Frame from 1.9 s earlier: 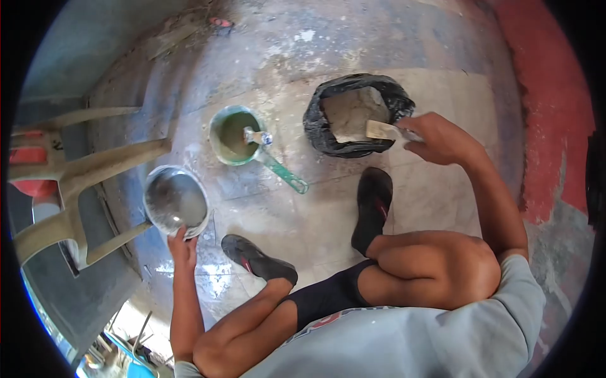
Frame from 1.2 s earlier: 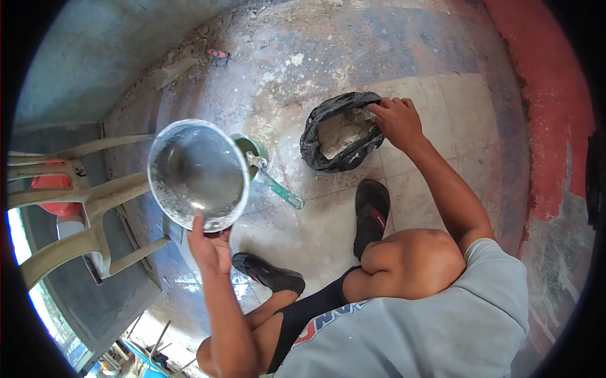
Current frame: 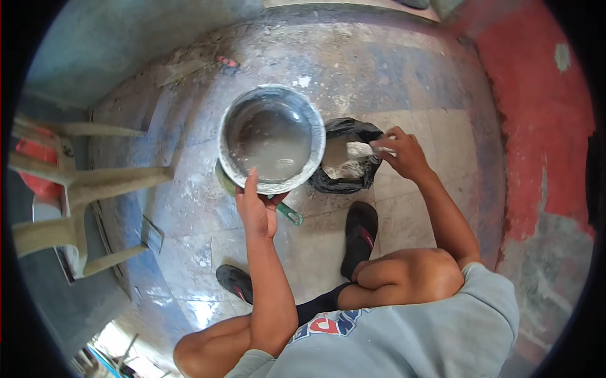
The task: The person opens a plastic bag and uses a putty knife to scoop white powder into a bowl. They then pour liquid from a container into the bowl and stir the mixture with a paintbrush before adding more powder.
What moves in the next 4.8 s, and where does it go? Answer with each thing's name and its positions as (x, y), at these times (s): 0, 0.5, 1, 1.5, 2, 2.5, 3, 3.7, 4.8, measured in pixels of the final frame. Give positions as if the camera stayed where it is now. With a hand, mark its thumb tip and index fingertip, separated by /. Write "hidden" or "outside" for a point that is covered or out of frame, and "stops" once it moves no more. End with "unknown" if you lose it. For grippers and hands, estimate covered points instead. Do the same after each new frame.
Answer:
round metal mixing bowl: (272, 139) (288, 136) (302, 139) (306, 139) (306, 139) (304, 139) (303, 139) (303, 140) (292, 134)
putty knife: (371, 149) (382, 129) (349, 135) (347, 140) (345, 144) (353, 127) (355, 121) (347, 110) (356, 162)
left hand: (252, 170)/(252, 160) (269, 167)/(265, 154) (279, 167)/(279, 156) (286, 167)/(280, 155) (284, 167)/(280, 155) (282, 167)/(278, 155) (281, 168)/(277, 157) (279, 168)/(279, 157) (267, 165)/(270, 153)
right hand: (379, 155)/(375, 145) (395, 136)/(384, 120) (369, 141)/(355, 125) (365, 144)/(353, 131) (362, 148)/(350, 134) (371, 133)/(362, 119) (373, 127)/(364, 113) (372, 115)/(361, 107) (362, 166)/(361, 158)

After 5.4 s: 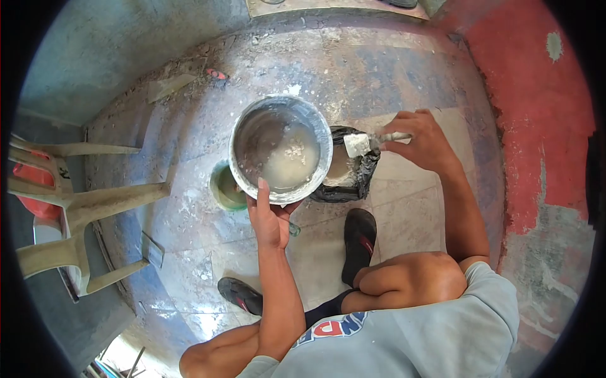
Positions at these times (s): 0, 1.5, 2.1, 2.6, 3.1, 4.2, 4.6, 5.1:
putty knife: (375, 141) (340, 135) (370, 145) (357, 153) (360, 160) (335, 137) (338, 130) (338, 114)
right hand: (385, 149)/(381, 136) (352, 142)/(346, 129) (381, 151)/(379, 141) (365, 155)/(364, 151) (368, 165)/(367, 158) (352, 139)/(346, 126) (353, 135)/(349, 123) (353, 120)/(347, 110)

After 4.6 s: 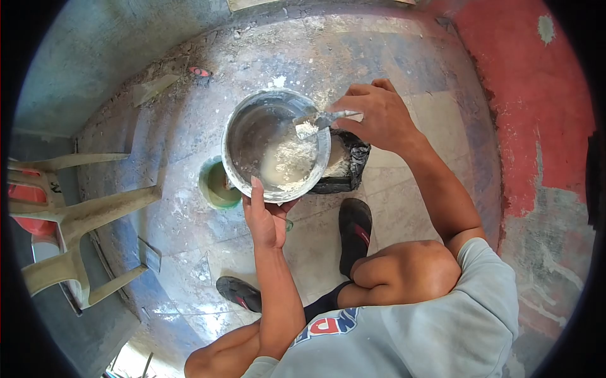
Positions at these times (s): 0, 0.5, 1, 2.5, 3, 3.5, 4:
round metal mixing bowl: (276, 146) (277, 146) (263, 147) (268, 147) stops
putty knife: (323, 120) (321, 104) (352, 144) (319, 135) (289, 150) (294, 147) (306, 137)
right hand: (339, 124)/(335, 112) (338, 108)/(331, 98) (363, 147)/(361, 139) (334, 142)/(328, 126) (307, 150)/(298, 138) (310, 149)/(302, 135) (320, 140)/(313, 126)

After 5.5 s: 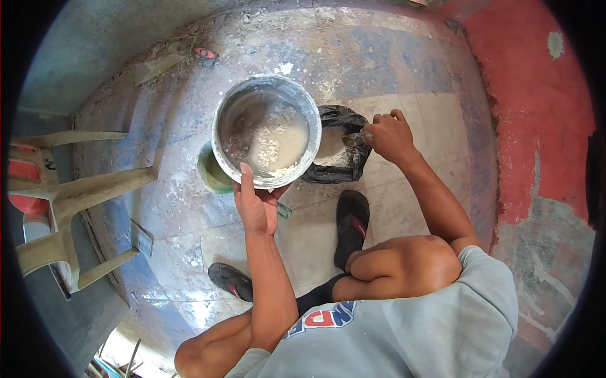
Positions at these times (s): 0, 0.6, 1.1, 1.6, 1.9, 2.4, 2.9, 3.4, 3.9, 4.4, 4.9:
round metal mixing bowl: (266, 131) (268, 132) (270, 132) (274, 133) (276, 133) (277, 133) (271, 132) (271, 132) (270, 132) (272, 131) (279, 133)
putty knife: (358, 139) (343, 153) (347, 128) (321, 134) (324, 125) (331, 118) (369, 99) (343, 144) (351, 148) (328, 133) (296, 141)
left hand: (242, 165)/(247, 153) (242, 165)/(249, 150) (245, 164)/(251, 150) (250, 164)/(256, 150) (251, 165)/(255, 150) (251, 165)/(256, 150) (246, 166)/(251, 152) (246, 165)/(248, 152) (243, 165)/(250, 150) (248, 165)/(248, 151) (256, 165)/(256, 150)
right hand: (369, 140)/(368, 133) (356, 156)/(355, 149) (358, 136)/(352, 122) (336, 137)/(329, 125) (338, 129)/(332, 116) (344, 124)/(339, 113) (377, 107)/(377, 94) (352, 145)/(349, 139) (358, 154)/(356, 145) (343, 141)/(336, 127) (313, 140)/(307, 128)

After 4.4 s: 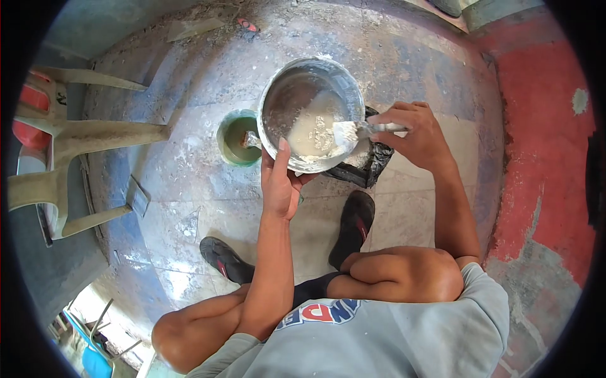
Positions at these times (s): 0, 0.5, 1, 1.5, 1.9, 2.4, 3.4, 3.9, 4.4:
putty knife: (365, 129) (334, 129) (332, 131) (349, 114) (356, 103) (397, 127) (381, 147) (365, 127) (358, 128)
right hand: (378, 140)/(375, 125) (351, 132)/(348, 119) (349, 137)/(346, 123) (363, 122)/(360, 110) (371, 111)/(370, 99) (404, 134)/(405, 125) (390, 155)/(388, 144) (377, 133)/(376, 119) (374, 131)/(371, 120)

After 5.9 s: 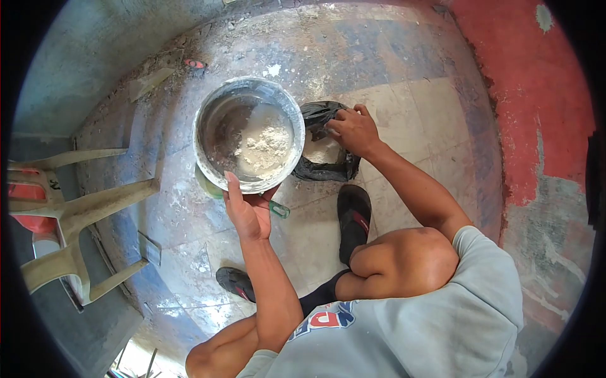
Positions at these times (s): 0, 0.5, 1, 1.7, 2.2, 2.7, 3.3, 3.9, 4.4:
round metal mixing bowl: (249, 135) (252, 134) (253, 134) (265, 134) (267, 133) (270, 134) (274, 134) (242, 129) (226, 131)
putty knife: (327, 130) (331, 143) (347, 107) (300, 99) (311, 89) (294, 103) (296, 116) (350, 127) (332, 131)
left hand: (226, 173)/(235, 158) (229, 172)/(237, 157) (230, 171)/(236, 155) (241, 169)/(246, 154) (244, 169)/(248, 154) (246, 169)/(250, 154) (252, 169)/(251, 153) (220, 170)/(224, 154) (202, 176)/(219, 156)
right hand: (332, 133)/(331, 128) (337, 147)/(334, 139) (360, 113)/(354, 99) (317, 105)/(311, 89) (327, 95)/(322, 80) (308, 109)/(301, 94) (310, 126)/(312, 111) (362, 131)/(361, 122) (345, 134)/(341, 124)

